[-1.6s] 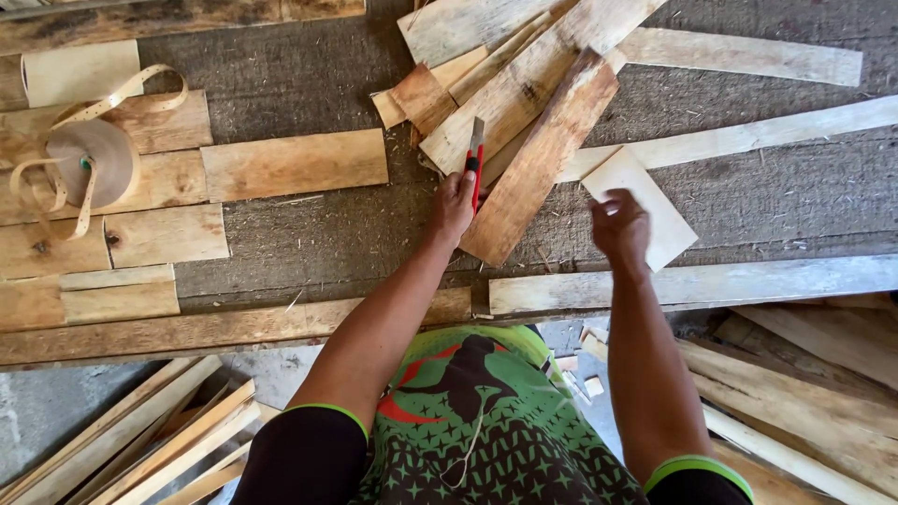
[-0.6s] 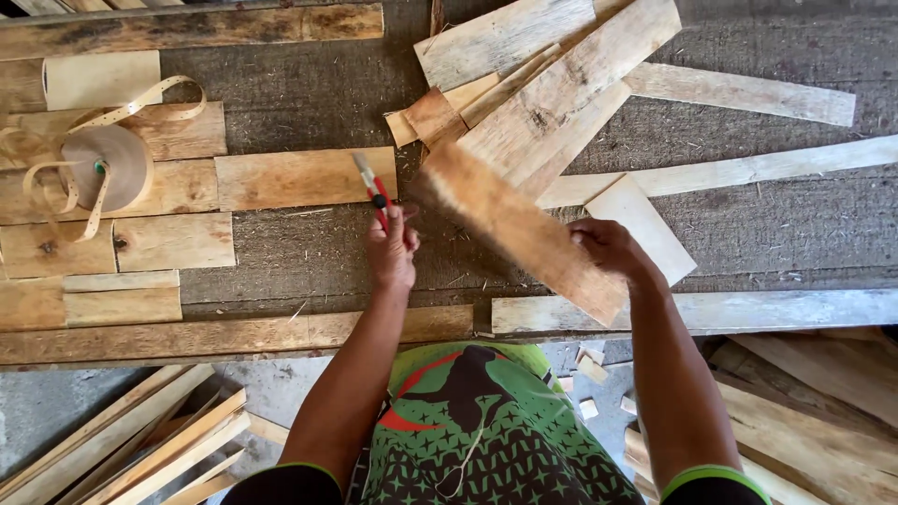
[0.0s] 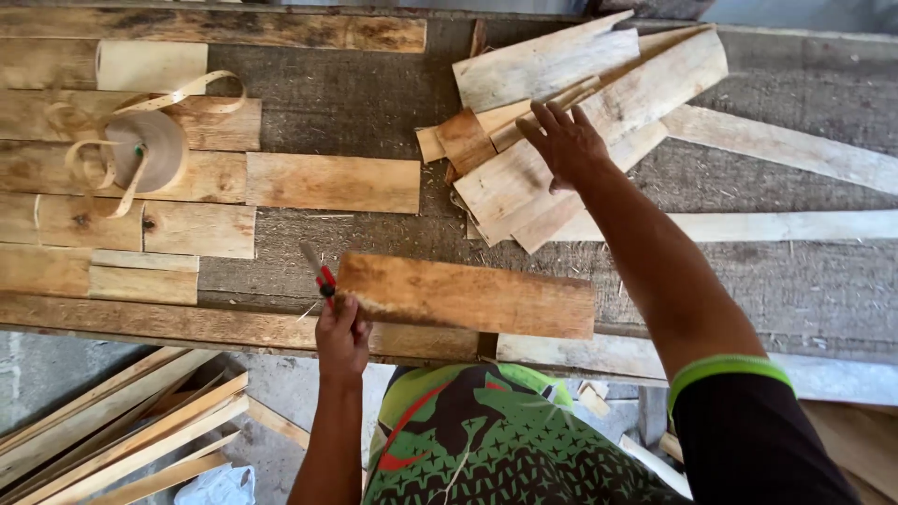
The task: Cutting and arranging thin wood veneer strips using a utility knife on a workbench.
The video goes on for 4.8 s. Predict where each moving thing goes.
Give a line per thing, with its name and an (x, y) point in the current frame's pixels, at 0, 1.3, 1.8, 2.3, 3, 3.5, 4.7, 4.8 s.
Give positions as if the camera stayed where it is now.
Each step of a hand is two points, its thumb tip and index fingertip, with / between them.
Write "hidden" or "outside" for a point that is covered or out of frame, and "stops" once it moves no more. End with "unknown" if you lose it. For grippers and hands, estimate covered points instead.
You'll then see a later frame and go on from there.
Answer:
red utility knife: (324, 282) (295, 324) (289, 343) (297, 347) (286, 362) (287, 356) (245, 387) (241, 386)
long brown veneer strip: (466, 296) (435, 305) (426, 314) (434, 312) (422, 320) (423, 317) (383, 320) (379, 320)
bunch of long pale veneer sheets: (589, 137) (672, 170) (825, 195) (822, 217) stops
brown square and short tan veneer scraps: (463, 140) (463, 140) (463, 140) (463, 140) (465, 149) (629, 154) (645, 145) (645, 145)
thin dark brown wood sliver: (477, 42) (477, 42) (477, 42) (477, 42) (477, 42) (477, 42) (467, 107) (465, 99)
left hand: (352, 299)/(348, 299) (321, 338)/(319, 339) (317, 353)/(316, 352) (323, 358)/(321, 359) (315, 371)/(313, 374) (313, 364)/(315, 367) (272, 392)/(275, 394) (269, 392)/(270, 394)
right hand: (548, 188)/(521, 119) (621, 188)/(618, 158) (833, 178)/(834, 129) (523, 155)/(558, 128) (477, 182)/(496, 130) (606, 179)/(617, 142) (448, 158)/(484, 143) (459, 156)/(486, 140)

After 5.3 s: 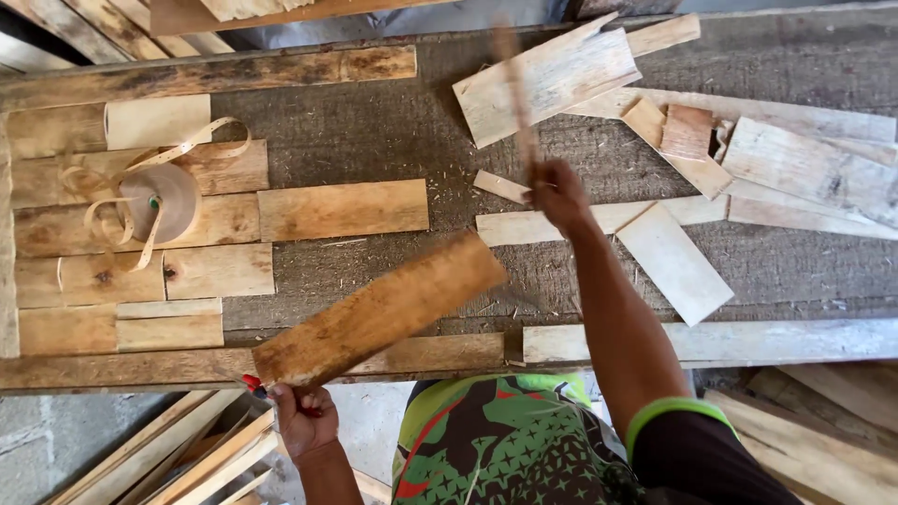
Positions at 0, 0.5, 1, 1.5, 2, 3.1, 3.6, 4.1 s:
red utility knife: (257, 387) (219, 313) (227, 285) (226, 335) (271, 399) (421, 284) (447, 277) (428, 271)
long brown veneer strip: (380, 313) (345, 237) (367, 229) (358, 252) (386, 285) (539, 259) (539, 236) (539, 236)
wide gray-stained veneer sheet with split end: (547, 81) (547, 81) (547, 81) (547, 81) (547, 81) (547, 81) (531, 92) (540, 78)
thin dark brown wood sliver: (518, 101) (752, 410) hidden hidden hidden hidden hidden hidden
short narrow pale veneer scrap: (514, 191) (514, 191) (514, 191) (514, 191) (582, 185) (669, 122) (660, 121) (660, 121)
long narrow whitish veneer strip: (645, 215) (645, 215) (645, 215) (645, 215) (688, 197) (750, 184) stops
left hand: (277, 385)/(283, 382) (237, 310)/(250, 313) (243, 287)/(254, 287) (246, 331)/(256, 331) (287, 391)/(299, 381) (443, 290)/(441, 290) (475, 275)/(471, 282) (435, 279)/(444, 279)
right hand: (533, 183)/(532, 175) (681, 380)/(694, 379) (659, 361)/(687, 370) (538, 239)/(529, 203) (546, 201)/(537, 177) (653, 141)/(652, 132) (518, 110)/(490, 67) (520, 67)/(505, 62)

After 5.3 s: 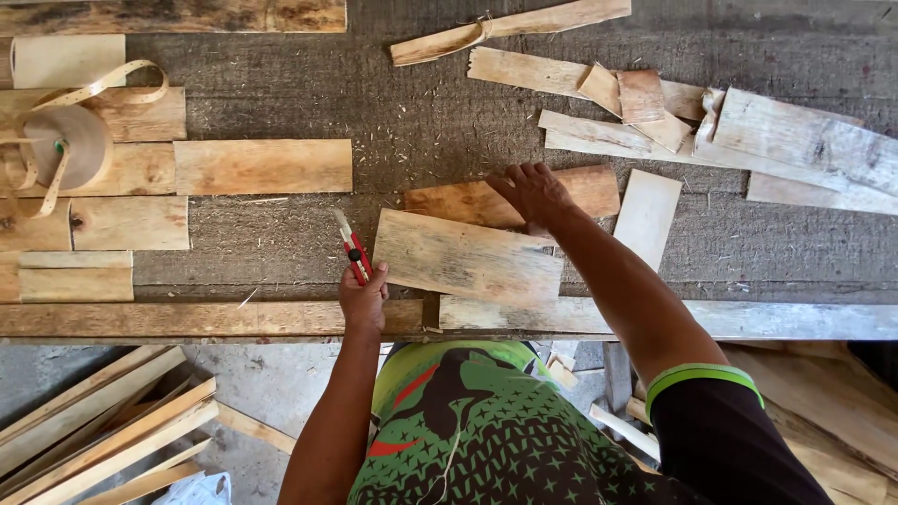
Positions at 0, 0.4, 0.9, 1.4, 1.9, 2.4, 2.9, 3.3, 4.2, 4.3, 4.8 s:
red utility knife: (354, 252) (344, 263) (390, 227) (392, 211) (390, 213) (390, 206) (399, 201) (413, 205) (550, 223) stops
long brown veneer strip: (511, 199) (478, 155) (602, 144) (602, 136) stops
small cream veneer rectangle: (647, 220) (647, 220) (647, 220) (647, 220) (632, 224) (595, 202) (475, 213) (469, 215) (483, 211) stops
wide gray-stained veneer sheet with split end: (467, 258) (465, 255) (500, 230) (512, 186) stops
left hand: (384, 263)/(371, 267) (377, 269)/(366, 272) (418, 237)/(407, 238) (415, 229)/(404, 229) (411, 230)/(403, 225) (411, 227)/(405, 223) (416, 223)/(408, 217) (420, 225)/(411, 227) (427, 211)/(420, 202) stops
right hand: (520, 219)/(487, 172) (519, 201)/(519, 127) (639, 165)/(676, 92) (613, 261)/(675, 241) (604, 263)/(671, 230) (591, 256)/(634, 215) (506, 249)/(493, 187) (451, 246)/(462, 206) (537, 229)/(545, 231) (534, 229)/(542, 230) (535, 227)/(540, 225)

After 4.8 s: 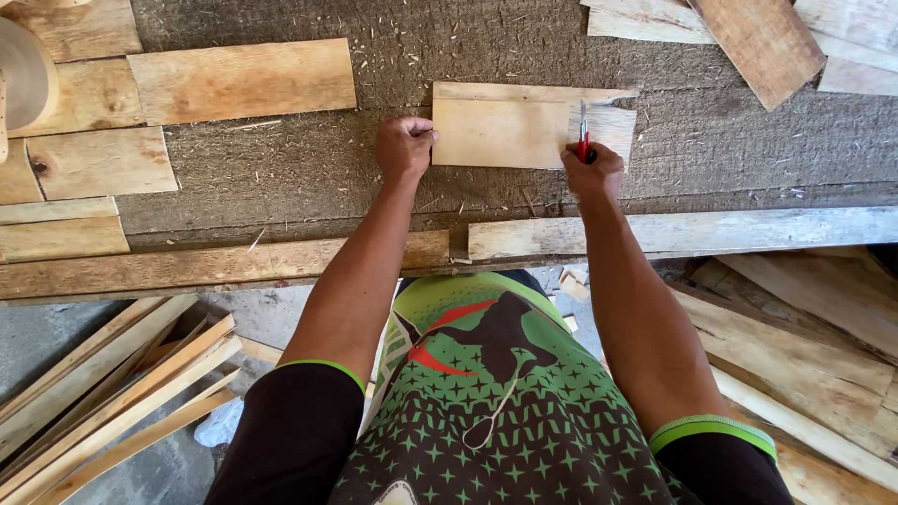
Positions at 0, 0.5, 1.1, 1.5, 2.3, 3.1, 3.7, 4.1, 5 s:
wide gray-stained veneer sheet with split end: (539, 104) (539, 104) (539, 104) (539, 104) (539, 104) (539, 104) (539, 104) (539, 104) (551, 124)
left hand: (435, 133)/(431, 126) (435, 130)/(430, 123) (437, 134)/(415, 115) (436, 134)/(406, 116) (458, 147)/(427, 116) (459, 148)/(430, 122) (453, 148)/(424, 122) (450, 148)/(424, 122) (451, 148)/(437, 132)
right hand: (564, 155)/(570, 153) (570, 158)/(576, 152) (565, 157)/(573, 153) (565, 159)/(572, 155) (563, 155)/(568, 155) (559, 158)/(567, 159) (561, 161)/(569, 162) (561, 162)/(571, 165) (568, 164)/(580, 169)

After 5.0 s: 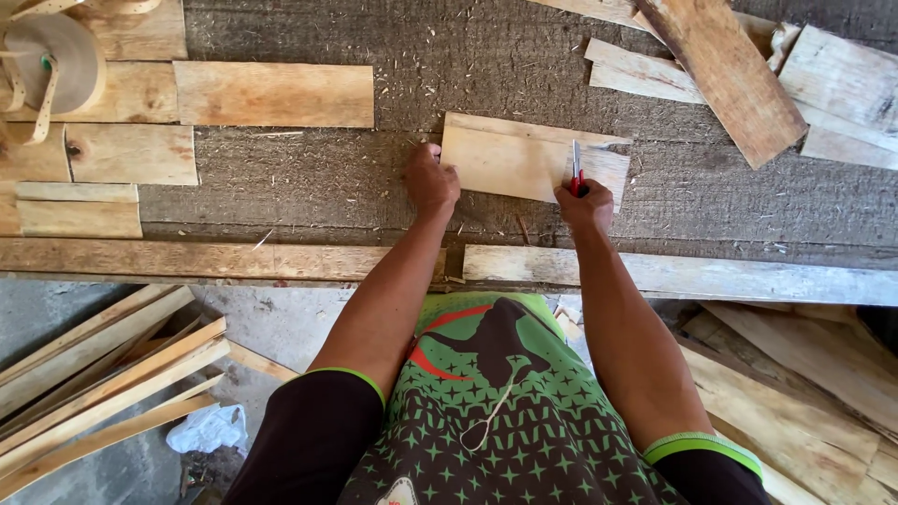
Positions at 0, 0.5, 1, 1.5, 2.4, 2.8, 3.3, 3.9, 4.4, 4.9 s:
red utility knife: (577, 180) (577, 178) (580, 179) (577, 177) (577, 176) (576, 177) (572, 165) (482, 120) (477, 125) hidden
left hand: (448, 166)/(436, 150) (449, 170)/(442, 157) (443, 168)/(441, 162) (439, 167)/(438, 162) (442, 168)/(439, 163) (465, 168)/(460, 170) (512, 185)/(478, 140) (519, 188)/(479, 138) stops
right hand: (556, 188)/(568, 193) (558, 191)/(567, 192) (559, 190)/(567, 191) (558, 191)/(565, 191) (557, 190)/(566, 190) (557, 189)/(568, 191) (556, 172)/(568, 164) (512, 130)/(480, 115) (514, 128)/(475, 117) (522, 134)/(476, 118)

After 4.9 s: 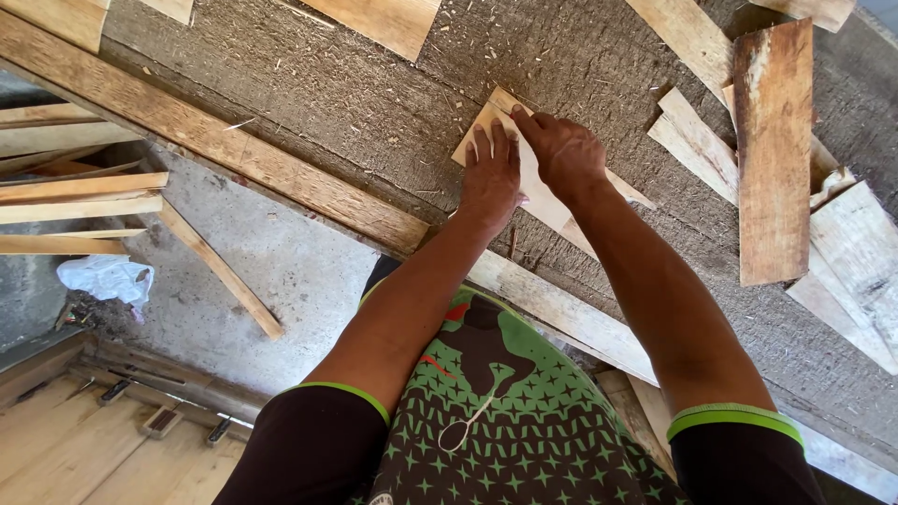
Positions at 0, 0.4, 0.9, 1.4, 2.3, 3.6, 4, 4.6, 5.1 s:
red utility knife: hidden hidden hidden (538, 135) (561, 155) (599, 181) (606, 185) (619, 195) (636, 196)
left hand: (526, 201)/(509, 131) (525, 202)/(509, 130) (525, 199)/(508, 129) (525, 200)/(509, 129) (524, 199)/(525, 134) stops
right hand: (555, 151)/(520, 111) (555, 145)/(515, 111) (558, 147)/(522, 117) (575, 156)/(540, 130) (600, 176)/(564, 149) (633, 203)/(601, 175) (636, 206)/(608, 180) (651, 217)/(620, 190) (655, 208)/(637, 191)

